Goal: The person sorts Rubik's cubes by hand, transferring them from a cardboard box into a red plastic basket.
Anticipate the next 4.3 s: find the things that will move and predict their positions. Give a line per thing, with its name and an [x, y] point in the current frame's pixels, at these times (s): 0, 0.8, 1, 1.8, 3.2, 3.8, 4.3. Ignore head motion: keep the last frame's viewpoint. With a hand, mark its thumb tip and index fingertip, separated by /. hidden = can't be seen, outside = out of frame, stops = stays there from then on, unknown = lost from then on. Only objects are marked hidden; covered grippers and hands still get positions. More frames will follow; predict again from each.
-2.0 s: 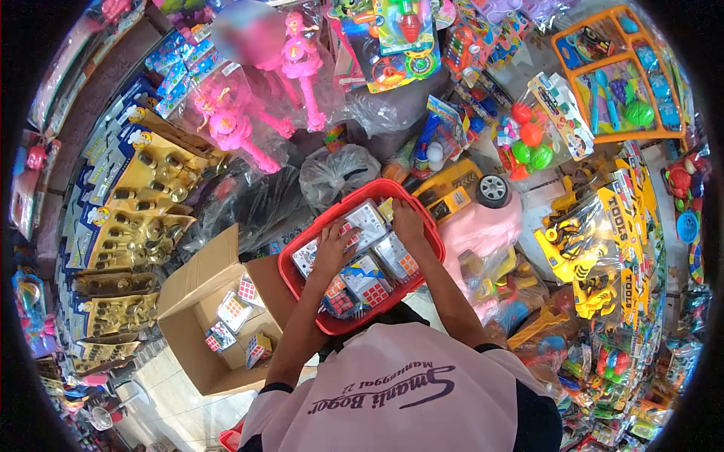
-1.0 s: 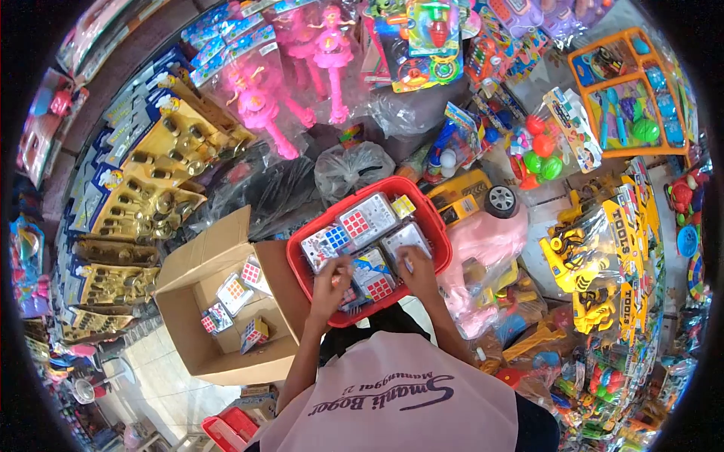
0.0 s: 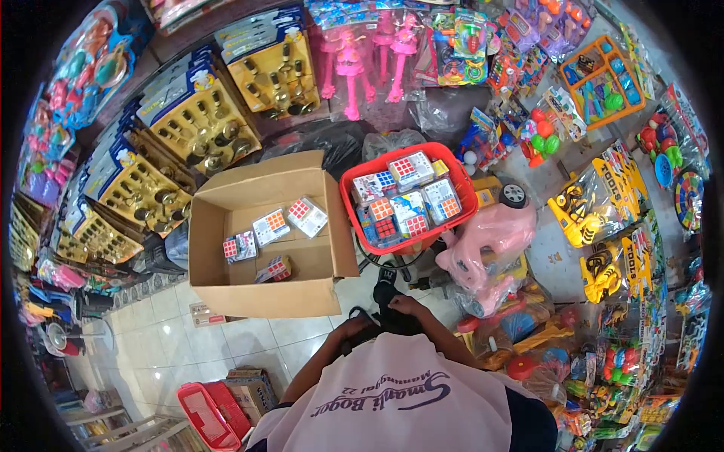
Rubik's cube in blue pack: [274, 270] [274, 270] [274, 270] [281, 265] [277, 231] [271, 240] [264, 236]
Rubik's cube in white pack: [307, 216] [307, 216] [307, 216] [307, 216] [301, 211] [301, 233] [296, 216]
left hand: [370, 325]/[371, 324] [279, 293]/[277, 288] [269, 266]/[262, 258] [268, 270]/[269, 259] [258, 226]/[262, 223] [254, 221]/[259, 222] [252, 217]/[262, 212]
right hand: [386, 307]/[389, 306] [327, 288]/[335, 289] [288, 264]/[290, 262] [272, 269]/[274, 253] [310, 227]/[314, 208] [307, 225]/[312, 220] [314, 202]/[313, 201]

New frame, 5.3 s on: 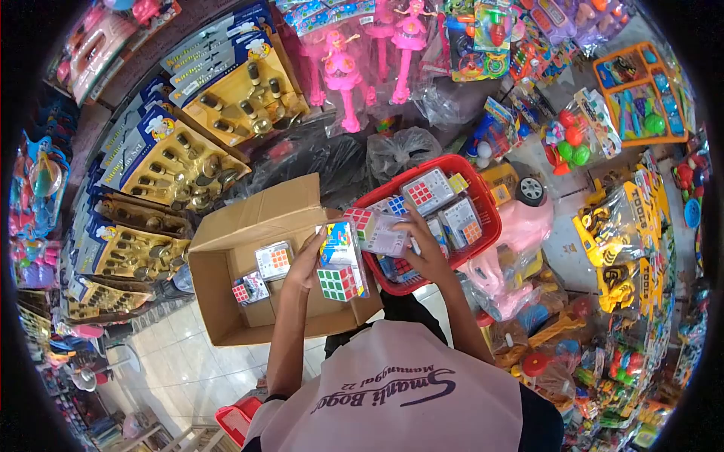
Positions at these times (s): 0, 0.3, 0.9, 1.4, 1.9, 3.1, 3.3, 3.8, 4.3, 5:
Rubik's cube in blue pack: [339, 261] [349, 248] [342, 251] [344, 251] [345, 251] [374, 216] [382, 217] [388, 209] [397, 228] [399, 258]
Rubik's cube in white pack: [377, 232] [383, 214] [385, 211] stops
left hand: [323, 229]/[339, 230] [335, 215]/[348, 217] [324, 223]/[337, 222] [328, 222]/[340, 223] [328, 223]/[340, 223] [345, 212]/[351, 203] [354, 214]/[354, 203] [369, 227]/[354, 202] [375, 231]/[366, 212] [389, 264]/[394, 243]
right hand: [406, 252]/[396, 228] [405, 212]/[400, 208] [403, 207]/[408, 192] [403, 231]/[414, 197] [372, 228]/[374, 201] [392, 239]/[399, 205] [400, 234]/[405, 202] [407, 212]/[407, 192] [417, 241]/[415, 211] [402, 283]/[412, 253]

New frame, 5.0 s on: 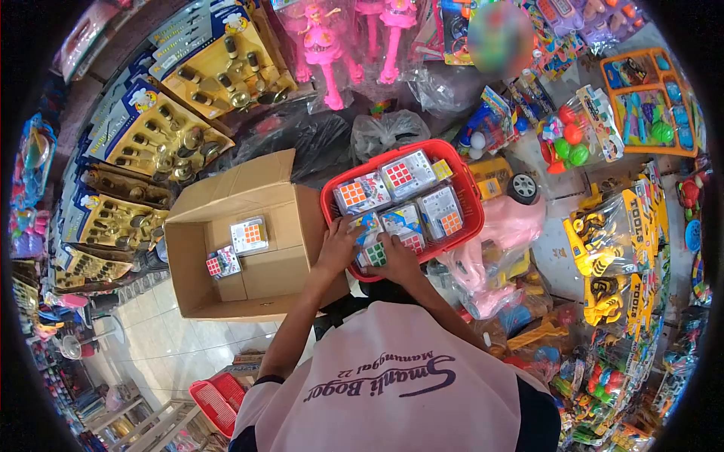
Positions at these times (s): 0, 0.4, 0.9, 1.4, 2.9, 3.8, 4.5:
left hand: [357, 248]/[363, 226] [357, 259]/[363, 242] [346, 232]/[336, 218] [358, 240]/[353, 219] [351, 324]/[356, 315] [273, 363]/[275, 358] [218, 273]/[211, 249]
right hand: [369, 269]/[382, 238] [370, 270]/[382, 240] [392, 253]/[387, 235] [379, 263]/[391, 232] [388, 296]/[392, 291] [299, 363]/[306, 356] [248, 251]/[240, 231]

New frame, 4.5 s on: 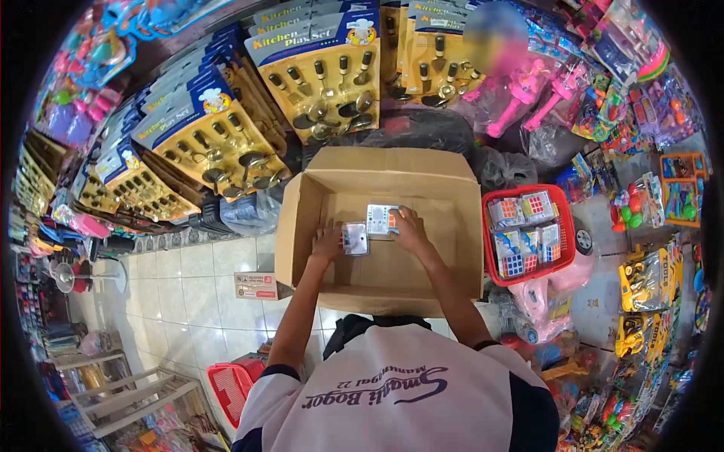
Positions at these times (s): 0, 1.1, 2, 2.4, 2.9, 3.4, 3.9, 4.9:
Rubik's cube in white pack: [384, 220] [404, 245] [520, 303] [543, 310] [555, 250] [536, 247] [539, 246] hidden
Rubik's cube in white pack: [351, 238] [366, 259] [480, 294] [510, 294] [513, 246] [506, 232] [512, 229] [543, 245]
left hand: [340, 248]/[339, 221] [359, 259]/[371, 248] [485, 298]/[490, 288] [519, 296]/[521, 291] [527, 245]/[516, 234] [523, 229]/[506, 221] [530, 231]/[515, 219] [554, 246]/[545, 222]
right hand: [393, 234]/[392, 211] [418, 258]/[411, 249] [510, 330]/[532, 312] [536, 328]/[554, 307] [568, 249]/[567, 246] [535, 248]/[545, 232] [538, 248]/[548, 231] [559, 255]/[560, 242]

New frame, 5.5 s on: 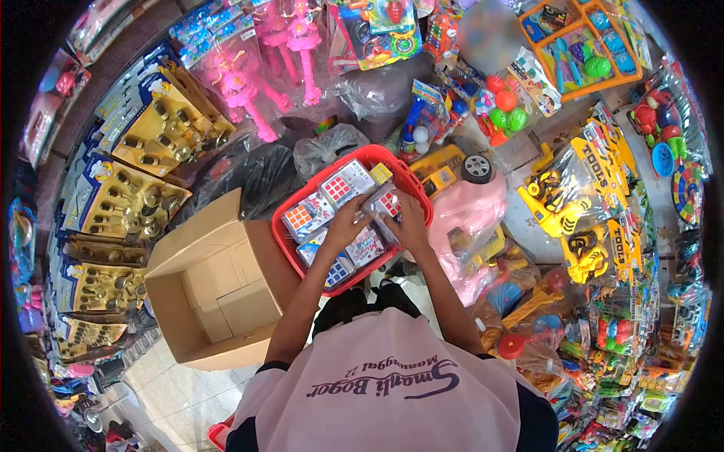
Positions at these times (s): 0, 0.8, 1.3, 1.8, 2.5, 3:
red plastic basket: [352, 219] [352, 219] [352, 218] [351, 218] [371, 228] [396, 246]
left hand: [374, 217]/[367, 197] [360, 248]/[348, 227] [311, 269]/[292, 259] [303, 259]/[287, 256] [308, 257]/[305, 265] [323, 242]/[323, 242]
right hand: [385, 217]/[397, 191] [400, 230]/[400, 210] [416, 192]/[424, 175] [413, 191]/[419, 176] [437, 215]/[435, 204] [467, 265]/[462, 258]

